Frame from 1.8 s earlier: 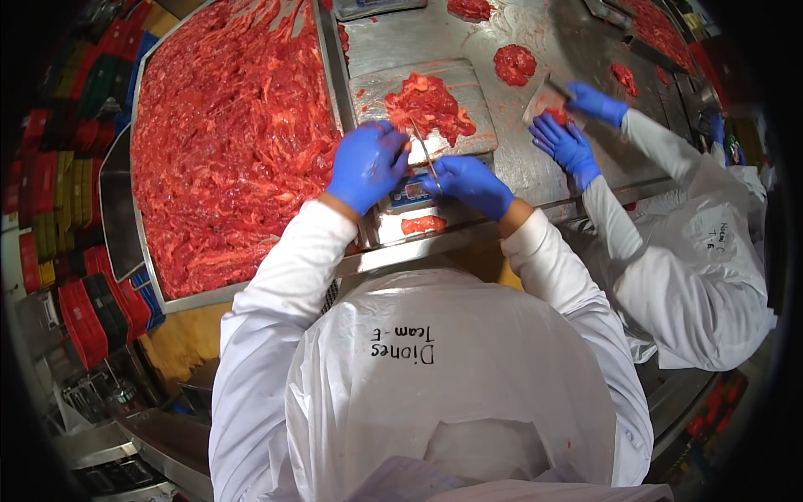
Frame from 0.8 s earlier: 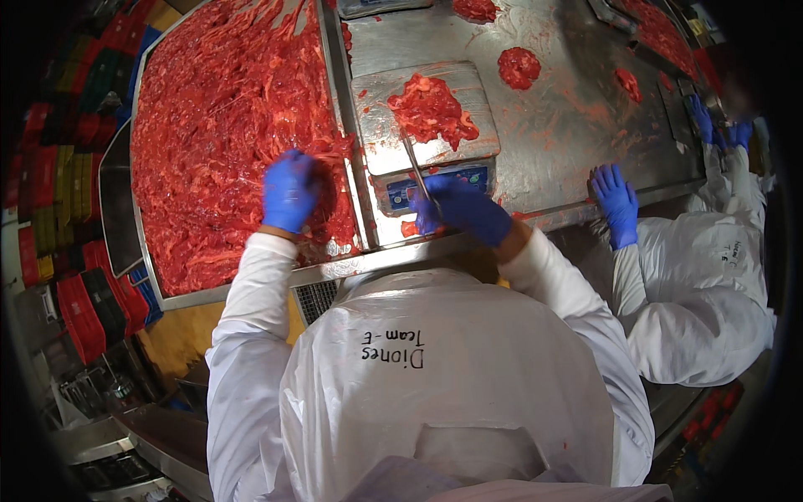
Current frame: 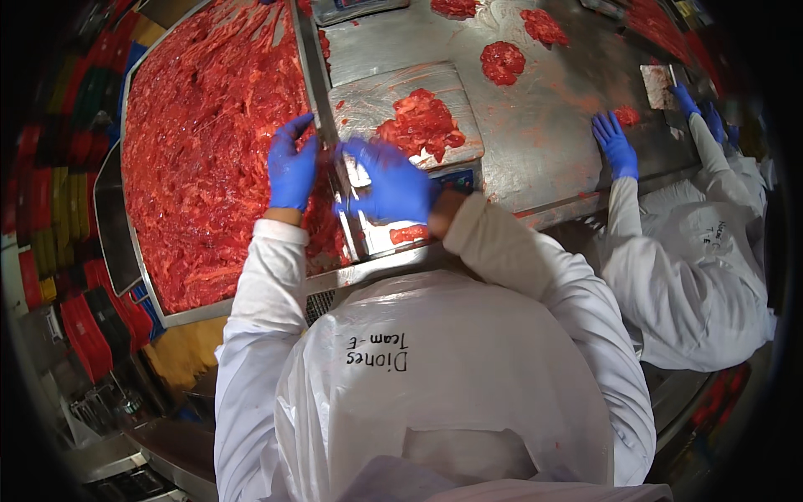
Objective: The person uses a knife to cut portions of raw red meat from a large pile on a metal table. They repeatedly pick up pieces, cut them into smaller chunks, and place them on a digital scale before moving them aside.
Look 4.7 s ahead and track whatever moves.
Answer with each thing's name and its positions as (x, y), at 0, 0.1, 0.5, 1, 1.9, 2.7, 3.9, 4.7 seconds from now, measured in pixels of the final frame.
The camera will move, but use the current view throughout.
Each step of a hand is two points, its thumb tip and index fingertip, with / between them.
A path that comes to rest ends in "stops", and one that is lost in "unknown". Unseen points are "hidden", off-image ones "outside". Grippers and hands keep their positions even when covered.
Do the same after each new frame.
metal scissors: (344, 188) (374, 136) (496, 165) (479, 192) (487, 193) (406, 175) (414, 161) (397, 159)
raw red meat portion: (420, 124) (438, 113) (552, 109) (552, 109) (552, 109) (552, 109) (552, 109) hidden
raw red meat portion: hidden hidden hidden (277, 149) (364, 114) (366, 118) (426, 119) (411, 122)
left hand: (313, 140)/(306, 118) (313, 150)/(302, 121) (317, 237)/(318, 221) (312, 180)/(299, 159) (371, 132)/(365, 111) (350, 160)/(344, 130) (397, 158)/(384, 140) (372, 174)/(378, 160)
right hand: (338, 212)/(339, 152) (365, 155)/(384, 104) (476, 181)/(493, 163) (464, 216)/(482, 189) (468, 213)/(485, 189) (398, 183)/(409, 189) (408, 172)/(408, 183) (396, 166)/(399, 173)

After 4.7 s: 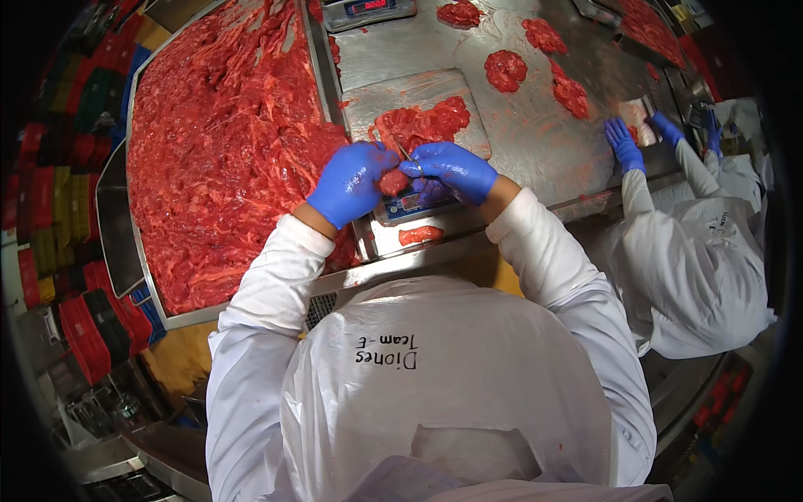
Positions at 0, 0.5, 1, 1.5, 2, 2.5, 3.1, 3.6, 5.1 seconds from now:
metal scissors: (408, 161) (411, 176) (454, 150) (518, 169) (502, 170) (537, 184) (497, 123) (491, 154) (498, 195)
raw red meat portion: (422, 125) (417, 133) (405, 134) (420, 130) (434, 127) (552, 118) stops
left hand: (383, 176)/(389, 163) (366, 190)/(374, 170) (278, 191)/(269, 179) (330, 212)/(328, 197) (402, 126)/(399, 118) (322, 224)/(322, 211) (352, 189)/(349, 182) (369, 184)/(374, 165) (409, 146)/(409, 121)
right hand: (408, 168)/(410, 175) (413, 195)/(415, 194) (463, 156)/(447, 169) (543, 173)/(505, 181) (515, 192)/(486, 196) (534, 202)/(514, 197) (478, 154)/(482, 142) (468, 190)/(466, 172) (478, 210)/(499, 185)

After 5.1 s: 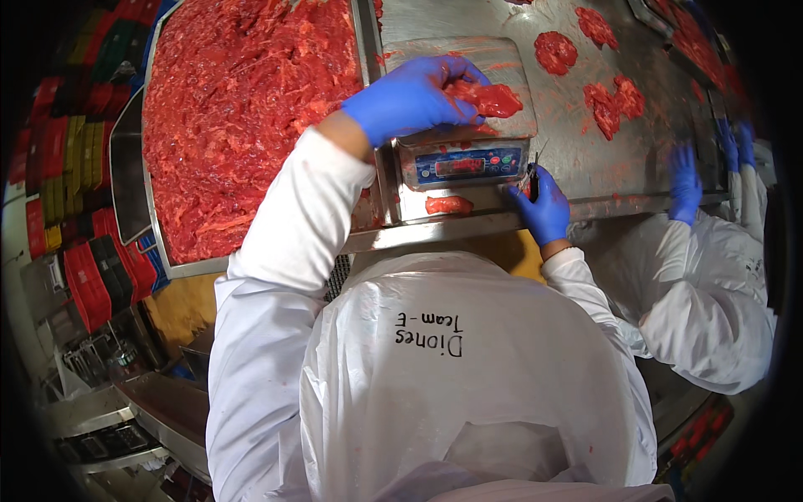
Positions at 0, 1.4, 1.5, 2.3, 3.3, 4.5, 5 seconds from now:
metal scissors: (532, 176) (449, 175) (443, 179) (510, 173) hidden (530, 184) (528, 187)
raw red meat portion: (484, 99) (454, 109) (455, 109) (563, 99) stops
left hand: (452, 108)/(455, 82) (386, 143)/(384, 124) (389, 143)/(386, 126) (307, 158)/(300, 131) (374, 90)/(394, 49) (239, 173)/(237, 170) (321, 218)/(310, 206)
right hand: (510, 189)/(535, 166) (449, 198)/(443, 206) (448, 189)/(441, 199) (521, 174)/(496, 175) (395, 196)/(396, 142) (507, 198)/(533, 171) (504, 200)/(529, 173)

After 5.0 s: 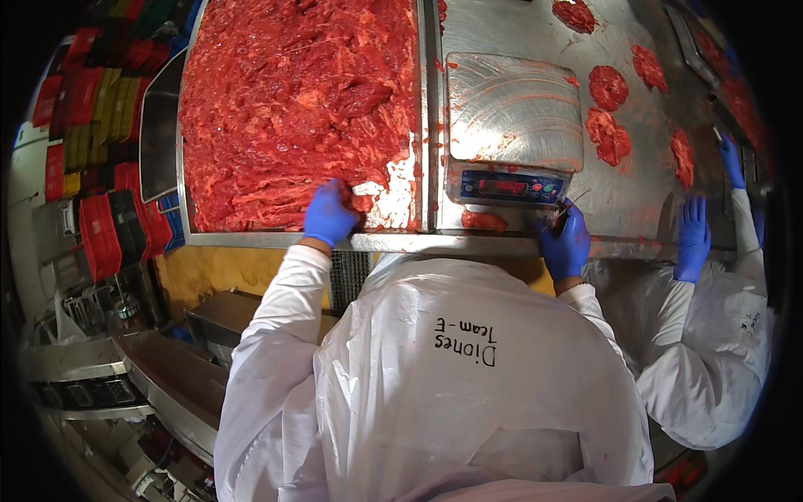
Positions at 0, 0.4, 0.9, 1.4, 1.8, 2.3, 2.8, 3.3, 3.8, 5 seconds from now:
metal scissors: (561, 213) (564, 207) (571, 209) (527, 150) (591, 195) (511, 182) (492, 165) (479, 183) (568, 176) (562, 212)
raw red meat portion: (355, 201) (423, 131) (517, 116) (515, 115) (516, 116) (516, 117) (515, 115) (513, 112) (523, 119) (523, 119)
left hand: (355, 211)/(345, 197) (411, 146)/(414, 134) (470, 111)/(475, 79) (463, 138)/(459, 114) (388, 124)/(383, 110) (469, 154)/(467, 140) (462, 163)/(464, 151) (412, 176)/(410, 168) (415, 104)/(410, 65) (414, 147)/(406, 139)
right hand: (536, 223)/(564, 200) (540, 215)/(569, 197) (544, 218)/(564, 202) (512, 170)/(506, 169) (566, 215)/(555, 206) (516, 208)/(506, 204) (492, 176)/(487, 185) (476, 204)/(477, 208) (560, 190)/(542, 177) (550, 219)/(546, 204)

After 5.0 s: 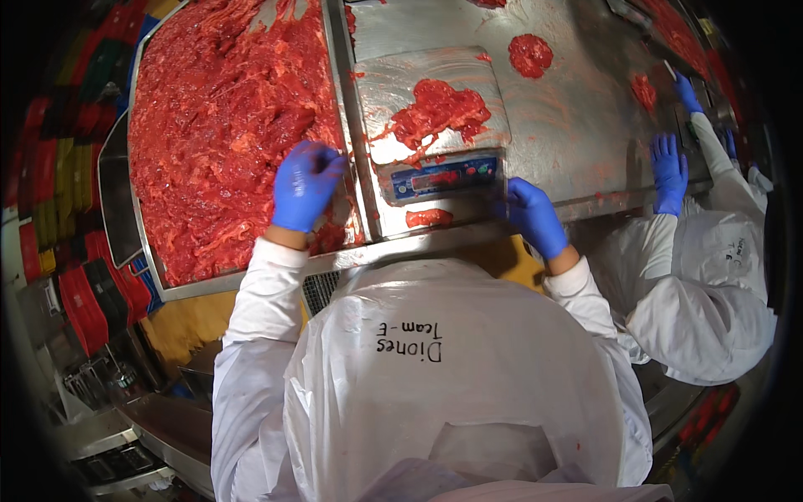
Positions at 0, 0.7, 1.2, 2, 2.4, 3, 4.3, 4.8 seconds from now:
metal scissors: (504, 191) (412, 167) (420, 153) (507, 172) (491, 205) (491, 199) (489, 204) (412, 165)
raw red meat portion: (439, 112) (443, 111) (546, 121) (546, 121) (546, 121) (546, 121) hidden hidden
raw red meat portion: hidden hidden hidden (298, 191) (331, 96) (420, 87) (423, 94) (420, 96)
left hand: (342, 163)/(334, 157) (375, 152)/(370, 141) (358, 212)/(358, 207) (293, 193)/(290, 184) (327, 100)/(332, 85) (346, 145)/(335, 137) (397, 120)/(393, 100) (384, 145)/(371, 130)
right hand: (494, 201)/(487, 187) (420, 214)/(415, 195) (417, 189)/(412, 184) (479, 176)/(505, 143) (476, 218)/(487, 184) (475, 216)/(486, 184) (475, 217)/(488, 191) (419, 203)/(434, 193)

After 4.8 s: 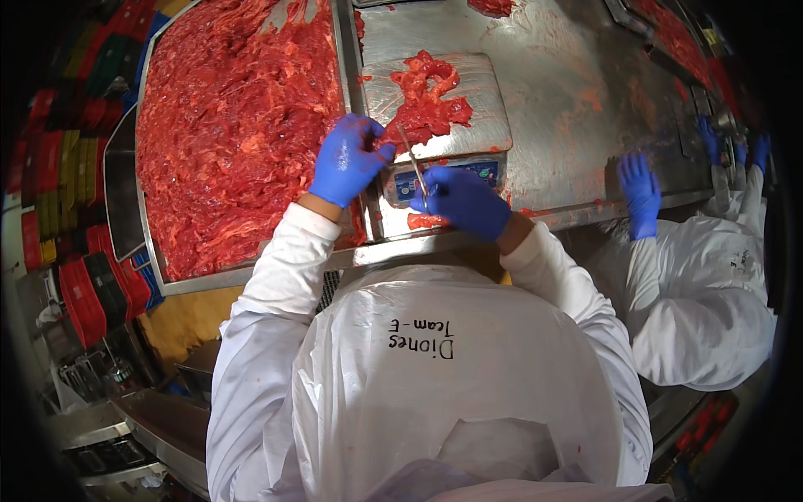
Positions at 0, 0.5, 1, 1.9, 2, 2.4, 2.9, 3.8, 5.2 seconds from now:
metal scissors: (415, 167) (424, 168) (423, 169) (494, 180) (540, 138) (485, 113) (498, 153) (511, 201) (397, 174)
raw red meat portion: (425, 100) (428, 98) (424, 102) (424, 102) (424, 102) (431, 118) (530, 84) (553, 102) hidden
raw red meat portion: hidden hidden hidden hidden hidden hidden hidden (347, 177) (444, 115)
left hand: (389, 147)/(377, 132) (391, 148)/(382, 142) (386, 157)/(377, 145) (305, 156)/(295, 136) (305, 122)/(291, 100) (401, 93)/(415, 68) (254, 150)/(251, 136) (342, 178)/(341, 168) (359, 184)/(361, 165)
right hand: (421, 204)/(436, 195) (425, 186)/(420, 192) (420, 182)/(425, 190) (492, 178)/(471, 176) (526, 154)/(512, 138) (446, 153)/(441, 125) (467, 84)/(491, 66) (490, 213)/(513, 186) (407, 183)/(404, 200)

